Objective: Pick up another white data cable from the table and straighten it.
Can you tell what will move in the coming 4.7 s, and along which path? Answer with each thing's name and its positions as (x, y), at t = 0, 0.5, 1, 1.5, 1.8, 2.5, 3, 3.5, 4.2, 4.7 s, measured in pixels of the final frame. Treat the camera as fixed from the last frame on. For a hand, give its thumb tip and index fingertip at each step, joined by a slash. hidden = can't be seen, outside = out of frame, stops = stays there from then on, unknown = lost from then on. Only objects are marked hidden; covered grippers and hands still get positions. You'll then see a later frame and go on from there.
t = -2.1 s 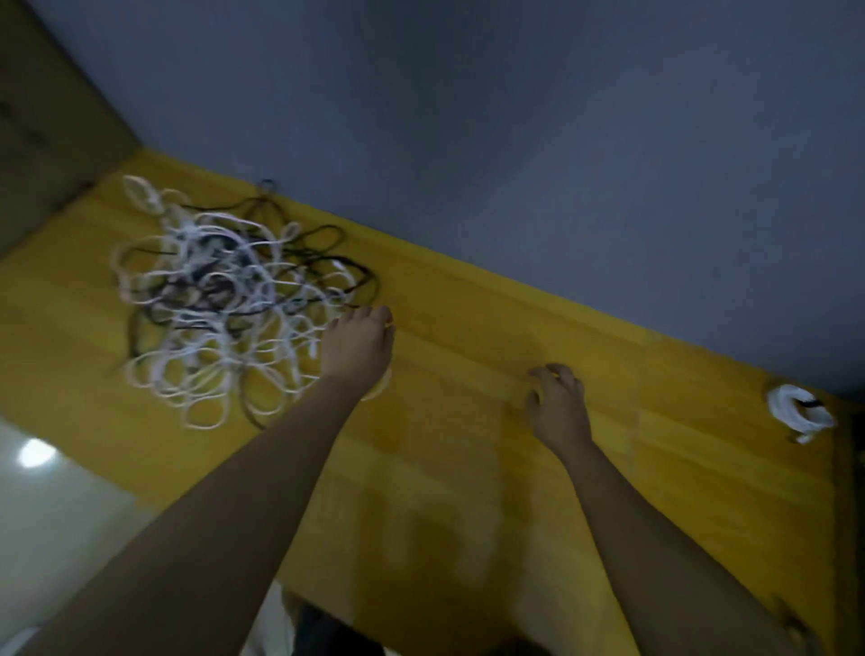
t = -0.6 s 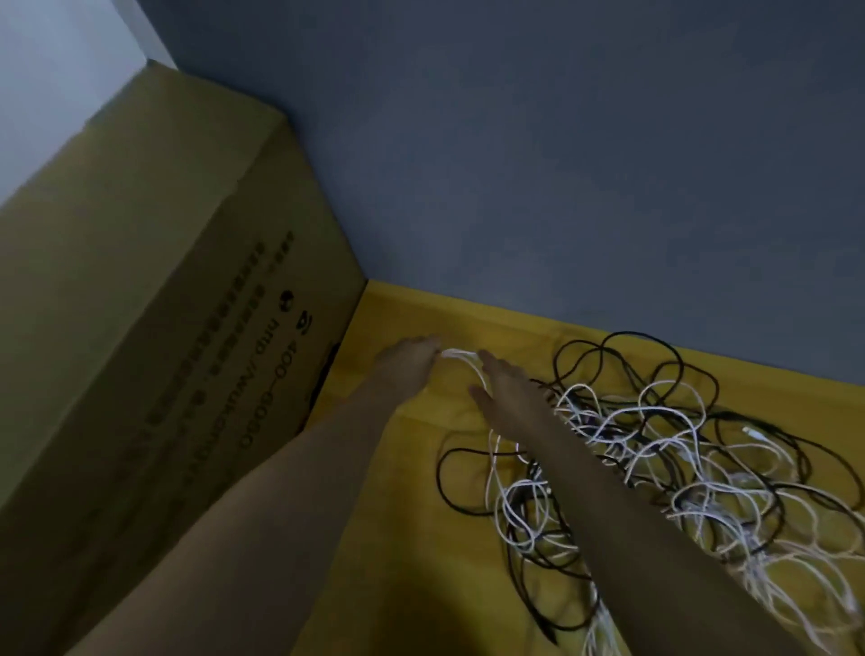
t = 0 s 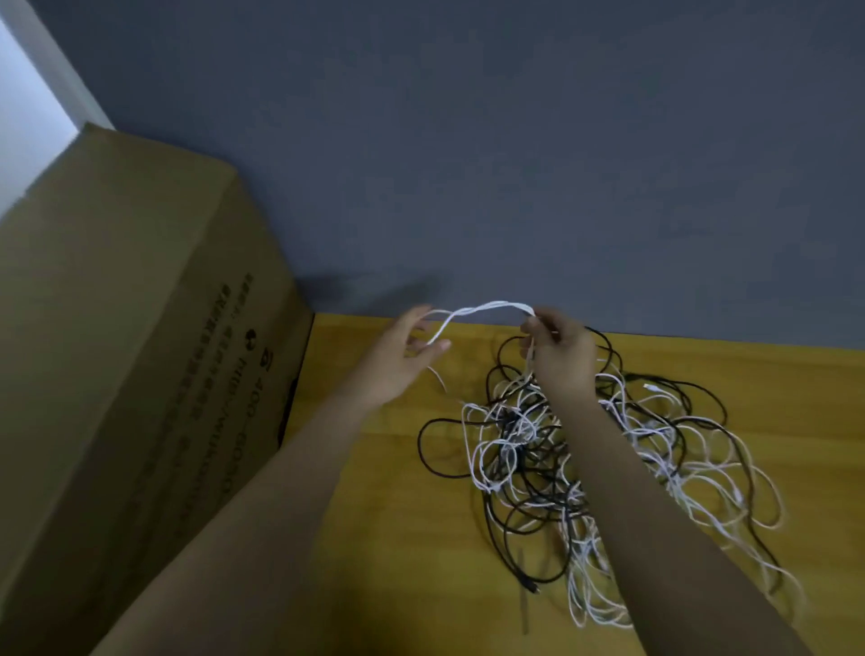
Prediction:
white data cable: (484, 307) (460, 340) (450, 402) (465, 419) (527, 356) outside outside outside outside (797, 239)
left hand: (445, 341)/(435, 308) (425, 357)/(430, 375) (412, 437)/(411, 407) (454, 409)/(452, 414) (525, 346)/(522, 351) outside outside outside outside/(858, 276) (752, 198)/(722, 254)
right hand: (536, 320)/(526, 317) (488, 393)/(496, 344) (476, 469)/(450, 449) (479, 465)/(465, 452) (526, 393)/(524, 392) outside outside/(826, 340) outside (811, 345)/(813, 254) (807, 268)/(756, 325)

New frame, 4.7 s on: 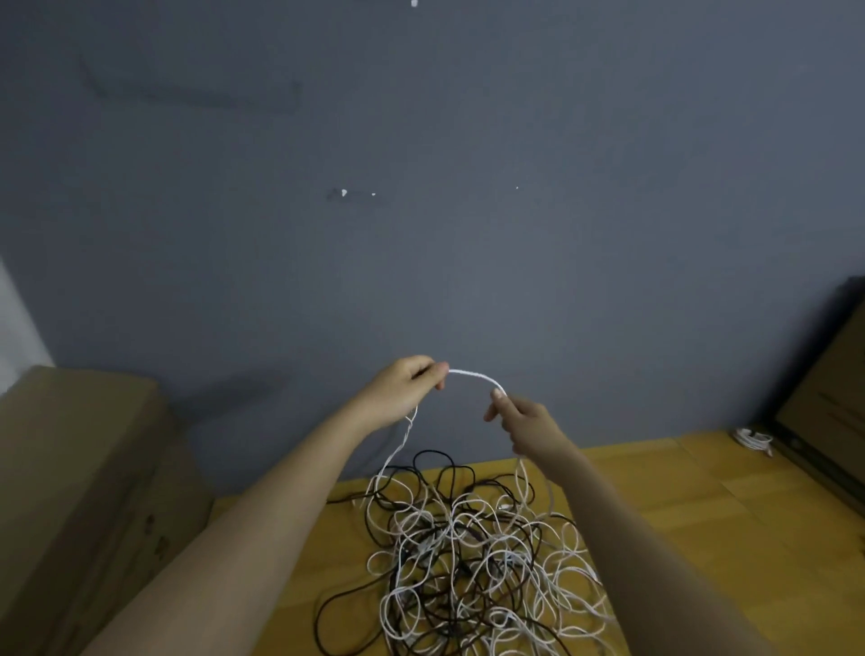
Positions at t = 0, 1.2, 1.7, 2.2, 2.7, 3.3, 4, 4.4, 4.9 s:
white data cable: (477, 376) (354, 464) (375, 476) (364, 451) (382, 463) (351, 450) (382, 467) (379, 386) (410, 316)
left hand: (444, 362)/(439, 388) (351, 449)/(359, 433) (350, 480)/(319, 497) (354, 447)/(326, 471) (376, 474)/(348, 476) (329, 415)/(340, 441) (391, 466)/(364, 495) (319, 349)/(304, 378) (364, 269)/(348, 304)
right hand: (491, 388)/(485, 422) (377, 520)/(361, 506) (434, 470)/(424, 474) (432, 469)/(428, 417) (403, 458)/(399, 458) (361, 494)/(355, 534) (407, 460)/(403, 458) (448, 420)/(437, 420) (415, 350)/(411, 325)

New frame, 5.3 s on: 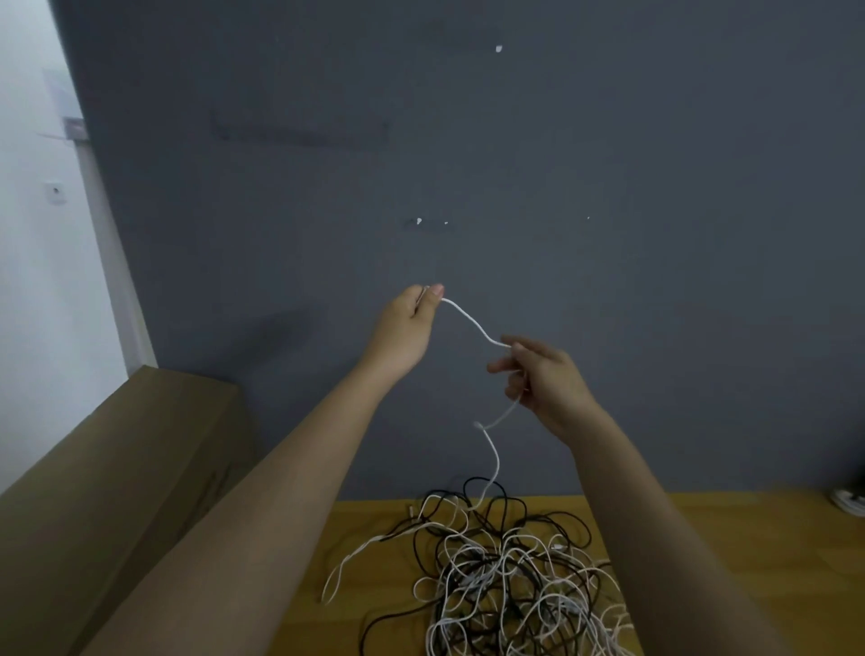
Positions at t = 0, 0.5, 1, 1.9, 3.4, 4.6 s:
white data cable: (476, 323) (499, 298) (385, 434) (439, 435) (486, 193) (395, 369)
left hand: (434, 284)/(424, 316) (476, 311)/(456, 352) (382, 381)/(387, 386) (415, 398)/(407, 435) (421, 231)/(428, 266) (412, 367)/(407, 382)
right hand: (516, 345)/(498, 343) (539, 269)/(533, 284) (397, 499)/(383, 490) (431, 457)/(431, 489) (540, 231)/(521, 253) (414, 471)/(432, 490)

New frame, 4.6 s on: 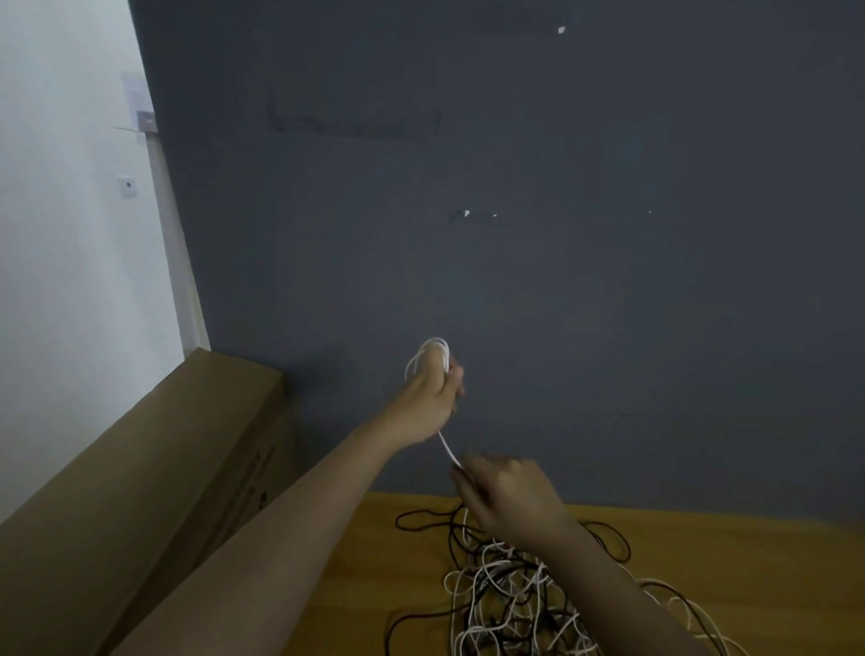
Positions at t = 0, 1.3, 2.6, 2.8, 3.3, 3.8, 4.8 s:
white data cable: (438, 363) (466, 464) (487, 361) (490, 355) (503, 365) (440, 366) (469, 383)
left hand: (456, 362)/(450, 377) (499, 499)/(463, 486) (444, 311)/(442, 325) (464, 319)/(461, 332) (495, 345)/(491, 363) (381, 305)/(382, 321) (469, 367)/(467, 391)
right hand: (455, 469)/(471, 489) (485, 493)/(476, 483) (549, 498)/(548, 507) (546, 473)/(543, 462) (501, 410)/(490, 415) (545, 488)/(545, 519) (477, 447)/(466, 465)

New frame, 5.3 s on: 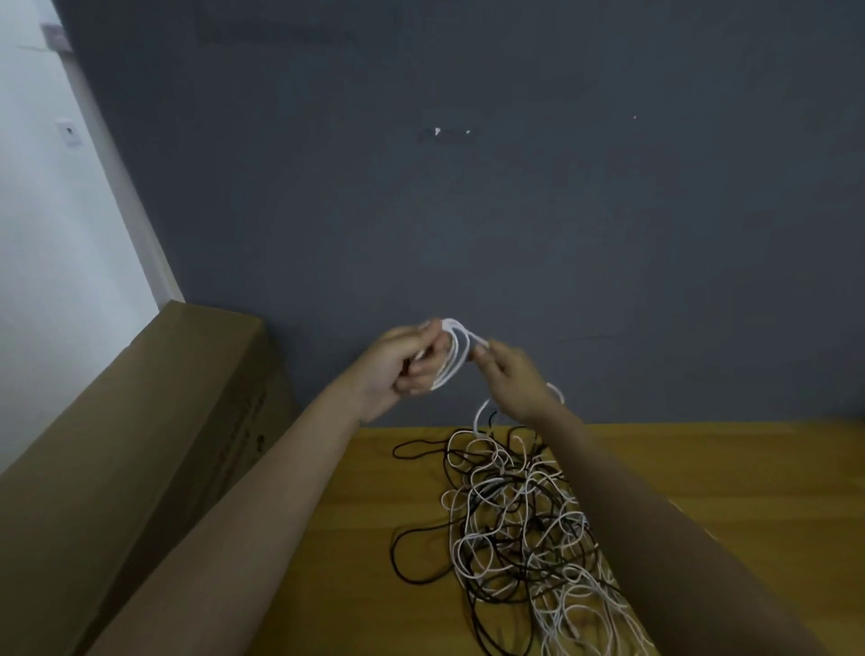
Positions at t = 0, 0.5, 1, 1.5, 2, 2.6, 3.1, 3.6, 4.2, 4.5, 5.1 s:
white data cable: (453, 349) (411, 341) (380, 333) (448, 360) (439, 312) (449, 337) (414, 291) (376, 265) (361, 254) (380, 215) outside
left hand: (444, 321)/(442, 352) (424, 332)/(416, 317) (380, 307)/(370, 301) (458, 357)/(452, 378) (429, 295)/(434, 319) (444, 322)/(432, 351) (414, 279)/(421, 303) (338, 246)/(350, 265) (340, 238)/(350, 257) (351, 211)/(365, 232) (426, 56)/(449, 60)
right hand: (476, 348)/(467, 360) (458, 375)/(417, 398) (508, 405)/(498, 431) (538, 353)/(530, 360) (471, 421)/(448, 425) (514, 341)/(523, 332) (442, 343)/(430, 354) (491, 345)/(498, 323) (453, 398)/(437, 402) (462, 322)/(452, 331) (572, 39)/(535, 10)

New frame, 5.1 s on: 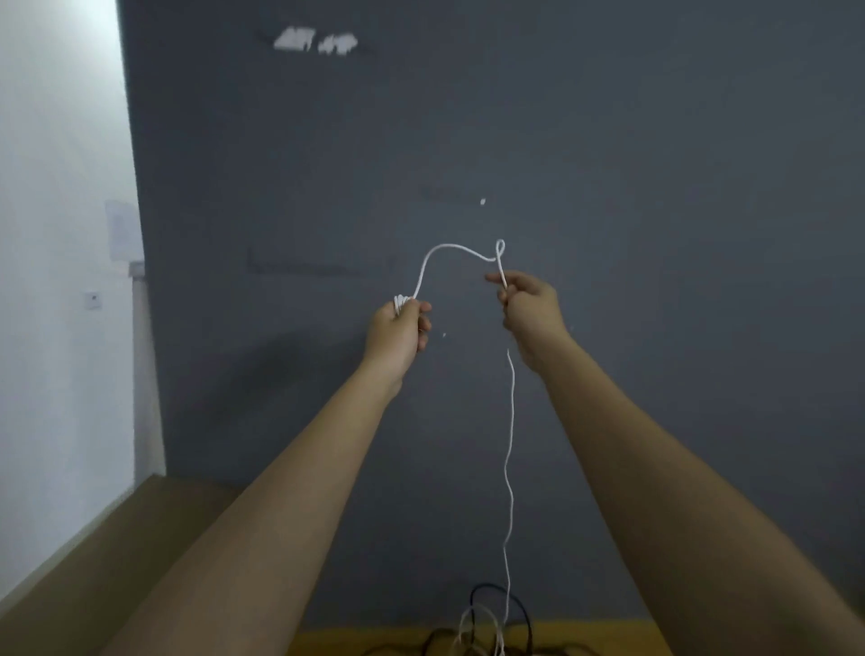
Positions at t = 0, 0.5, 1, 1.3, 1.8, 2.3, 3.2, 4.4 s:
white data cable: (432, 253) (466, 156) (465, 304) (481, 368) (486, 530) (423, 451) (432, 481) (411, 486)
left hand: (412, 307)/(428, 311) (456, 216)/(467, 223) (446, 311)/(458, 320) (476, 372)/(486, 384) (484, 534)/(457, 565) (402, 449)/(403, 476) (422, 483)/(411, 517) (428, 499)/(426, 494)
right hand: (513, 299)/(486, 282) (574, 139)/(554, 113) (521, 377)/(510, 376) (513, 419)/(505, 417) (531, 459)/(517, 456) (489, 548)/(475, 558) (501, 492)/(513, 497) (445, 542)/(443, 545)

